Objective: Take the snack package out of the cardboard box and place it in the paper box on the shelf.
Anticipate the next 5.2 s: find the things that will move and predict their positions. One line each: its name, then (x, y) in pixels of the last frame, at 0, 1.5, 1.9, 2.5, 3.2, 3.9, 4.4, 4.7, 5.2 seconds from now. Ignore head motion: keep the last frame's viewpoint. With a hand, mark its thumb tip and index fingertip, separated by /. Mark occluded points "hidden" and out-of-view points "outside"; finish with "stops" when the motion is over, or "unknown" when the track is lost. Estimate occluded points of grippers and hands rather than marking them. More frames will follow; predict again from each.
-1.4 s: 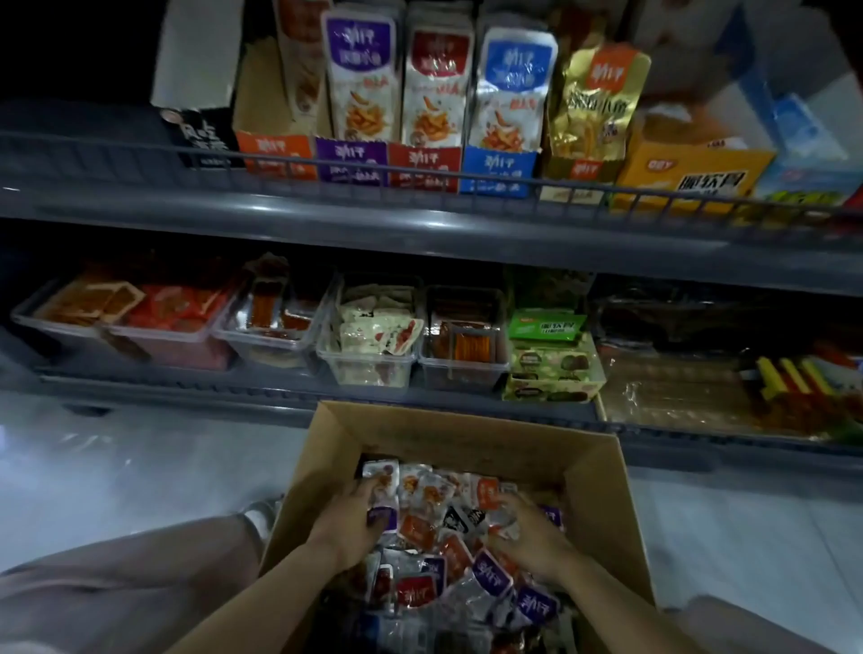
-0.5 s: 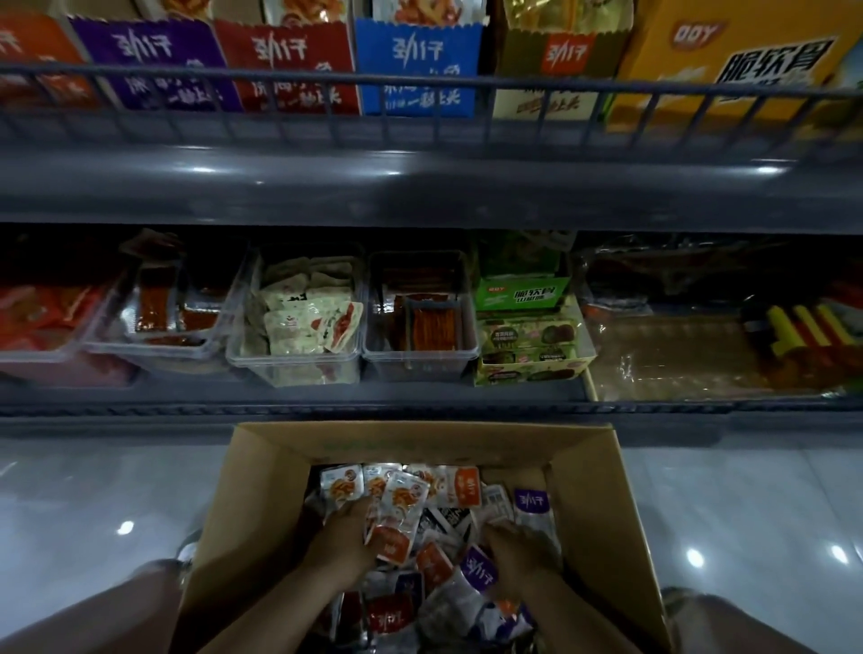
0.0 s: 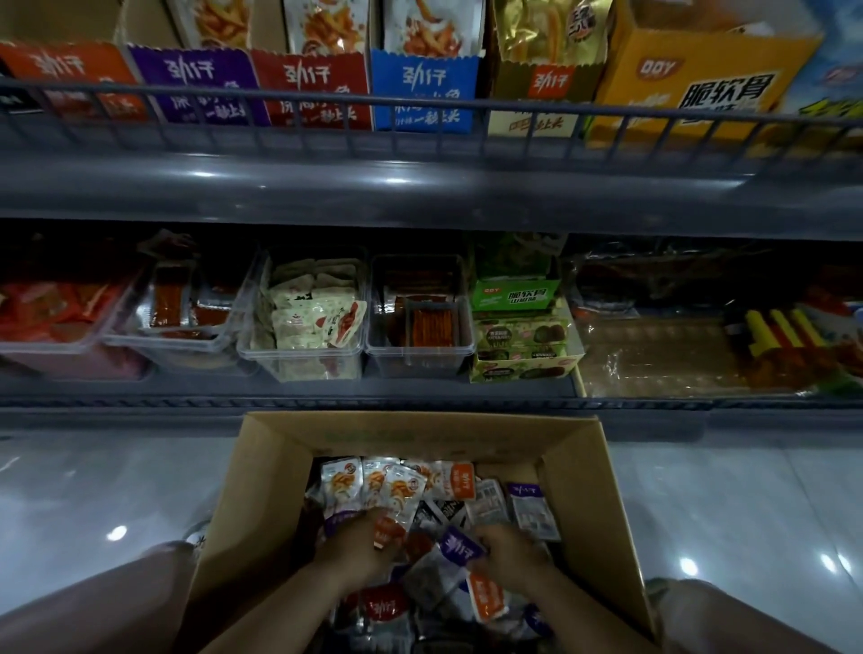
orange-topped snack packets: (485, 596) (509, 584) (492, 495) (470, 486) (396, 507) (456, 468) (407, 487) (388, 491) (76, 344)
purple-topped snack packets: hidden (360, 454) (401, 424) (405, 427) (359, 350) (368, 389) (371, 384) (309, 339) (198, 327)
left hand: (402, 538)/(391, 501) (411, 462)/(408, 430) (430, 462)/(402, 376) (375, 352)/(419, 399) (392, 361)/(449, 387) (384, 348)/(345, 299) (365, 338)/(385, 348) (264, 284)/(292, 297) (136, 222)/(188, 226)
right hand: (464, 566)/(463, 558) (479, 510)/(481, 485) (496, 393)/(460, 379) (465, 399)/(442, 390) (419, 414)/(399, 419) (467, 381)/(442, 371) (422, 401)/(409, 385) (418, 394)/(404, 382) (330, 226)/(383, 179)

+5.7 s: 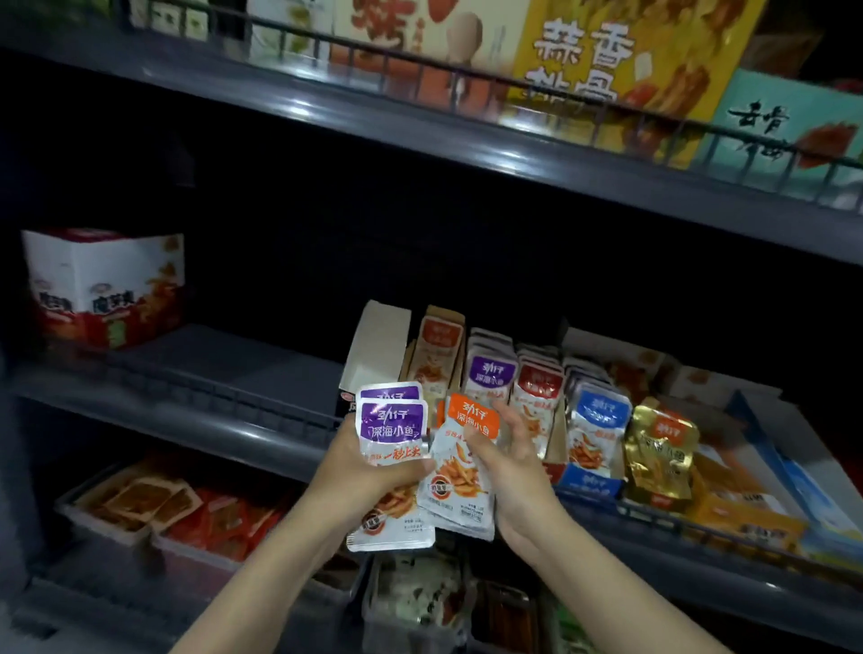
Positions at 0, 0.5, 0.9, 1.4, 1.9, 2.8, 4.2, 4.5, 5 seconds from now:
orange-topped snack packets: (461, 465) (439, 370) (455, 321) (436, 349) (429, 356) stops
purple-topped snack packets: (391, 465) (371, 370) (370, 387) (374, 397) (372, 397) (463, 379) (481, 400) stops
left hand: (434, 473)/(413, 426) (403, 370)/(390, 335) (397, 384)/(387, 356) (404, 394)/(396, 370) (403, 392)/(392, 369) (472, 374)/(460, 361) (474, 440)/(467, 428) (479, 450)/(476, 424) outside/(419, 652)
right hand: (461, 426)/(482, 394) (450, 351)/(442, 330) (462, 314)/(459, 289) (432, 338)/(429, 307) (440, 316)/(436, 301) (476, 341)/(468, 320) (477, 385)/(479, 335) (490, 386)/(495, 334) outside

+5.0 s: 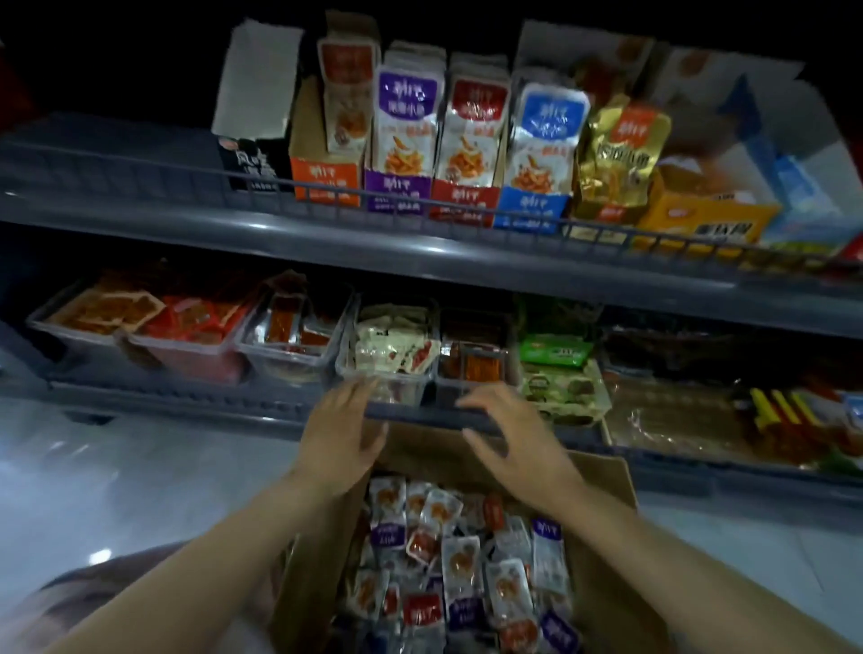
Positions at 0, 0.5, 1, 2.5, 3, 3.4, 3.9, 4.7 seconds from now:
purple-topped snack packet: hidden hidden (426, 538) (497, 395) (510, 460) (498, 432) (486, 176) (423, 123)
orange-topped snack packets: hidden hidden hidden (527, 355) (521, 364) (474, 351) (347, 213) (302, 214)
left hand: (390, 421)/(377, 386) (401, 440)/(374, 393) (394, 442)/(370, 404) (520, 361)/(529, 368) (559, 438)/(555, 403) (494, 341)/(508, 348) (339, 162)/(354, 177) (289, 164)/(299, 169)
right hand: (460, 430)/(452, 403) (467, 551)/(468, 535) (435, 512)/(450, 503) (518, 416)/(534, 383) (534, 393)/(536, 387) (529, 382)/(527, 370) (509, 113)/(517, 104) (401, 65)/(402, 33)

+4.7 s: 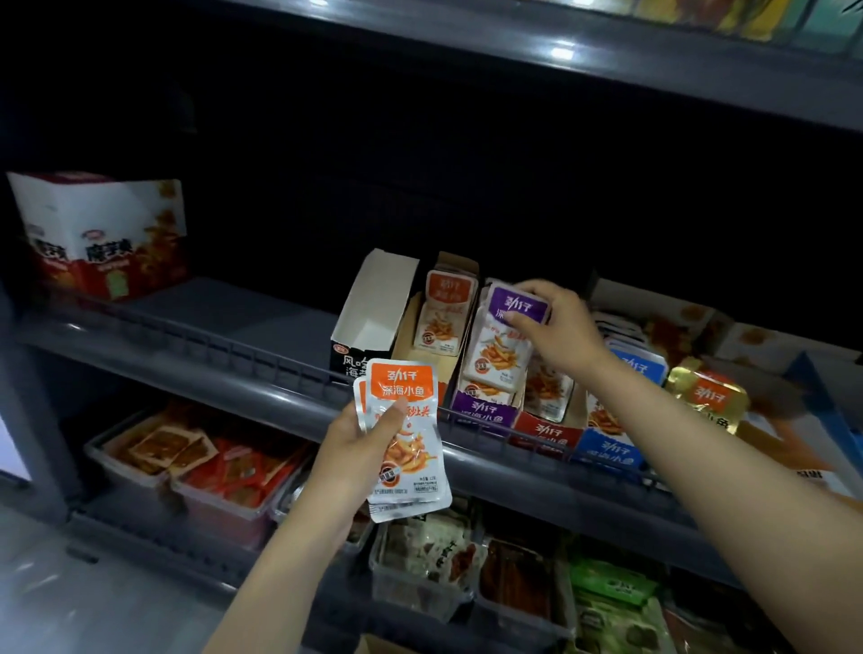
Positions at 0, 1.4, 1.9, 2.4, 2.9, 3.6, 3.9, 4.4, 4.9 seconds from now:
purple-topped snack packet: (503, 340) (497, 362) stops
orange-topped snack packets: (403, 440) (484, 245) (449, 275) (441, 298) (443, 317) (434, 302) (455, 319) (451, 289) (458, 273)
left hand: (404, 396)/(407, 395) (394, 316)/(379, 280) (395, 326)/(402, 271) (406, 326)/(413, 274) (407, 335)/(414, 280) (445, 284)/(437, 266) (466, 301)/(476, 304) (450, 301)/(447, 249) (395, 342)/(408, 288)
right hand: (503, 312)/(506, 288) (501, 229)/(511, 203) (454, 261)/(452, 233) (433, 277)/(430, 255) (442, 297)/(441, 273) (457, 286)/(460, 259) (473, 283)/(474, 254) (456, 265)/(446, 246) (453, 259)/(457, 250)

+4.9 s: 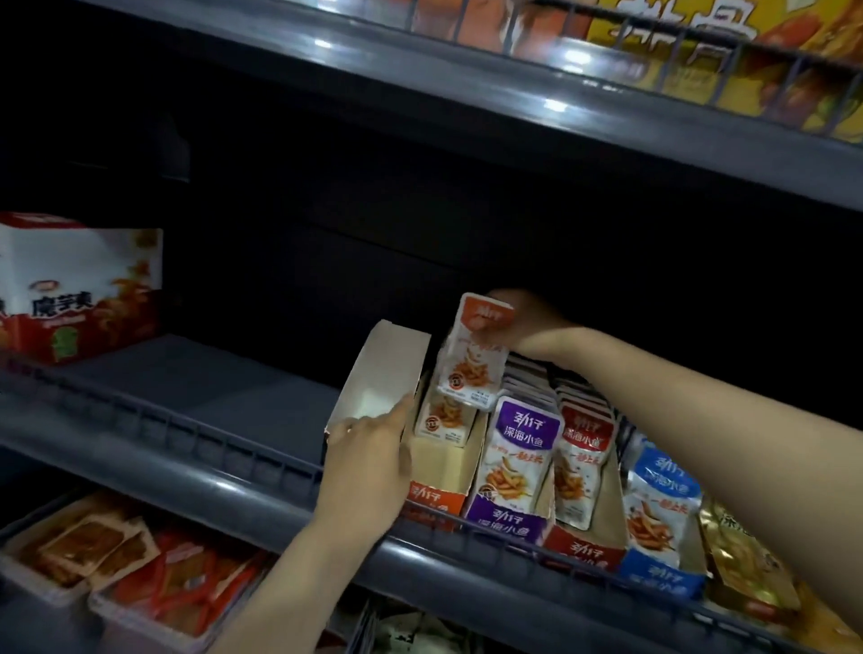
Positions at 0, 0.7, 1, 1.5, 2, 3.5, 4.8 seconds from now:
orange-topped snack packets: (475, 351) (446, 404) stops
left hand: (404, 431)/(422, 367) (401, 425)/(424, 373) (419, 446)/(427, 388) outside outside outside outside
right hand: (469, 335)/(473, 325) (449, 380)/(449, 344) (463, 358)/(461, 338) outside outside outside outside

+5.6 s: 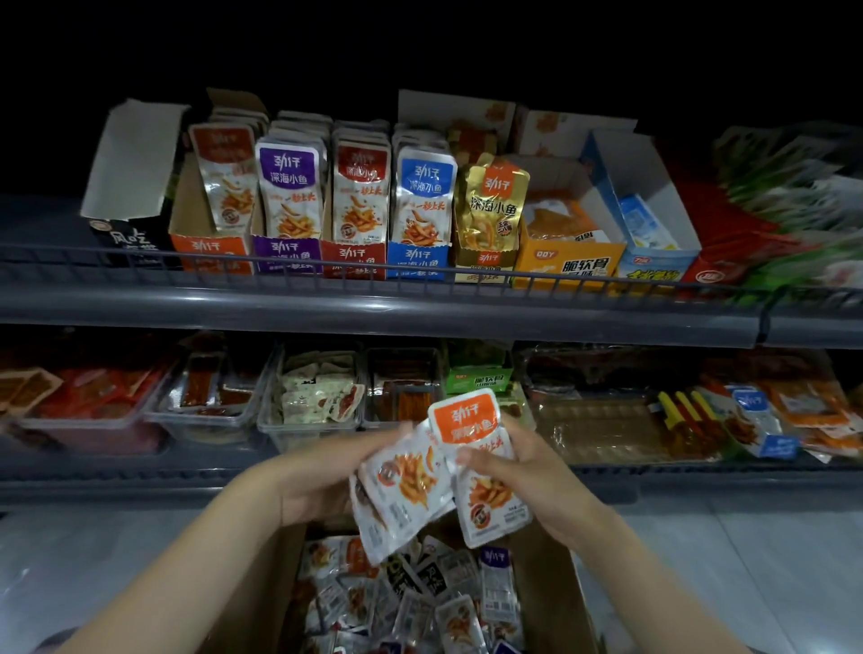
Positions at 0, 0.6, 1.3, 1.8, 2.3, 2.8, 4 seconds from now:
orange-topped snack packets: (475, 467) (453, 422) (349, 366) (232, 238) (214, 107) (247, 186) (182, 167)
purple-topped snack packet: (378, 510) (390, 423) (272, 350) (133, 207) (103, 227) (118, 222) (285, 196)
left hand: (415, 429)/(430, 465) (394, 388)/(411, 389) (307, 366)/(308, 336) (169, 214)/(176, 189) (82, 192)/(105, 190) (94, 184)/(116, 180) (225, 223)/(250, 198)
right hand: (456, 452)/(457, 433) (457, 415)/(451, 408) (329, 357)/(386, 220) (213, 207)/(207, 145) (195, 87)/(195, 36) (227, 172)/(233, 127) (276, 159)/(266, 138)

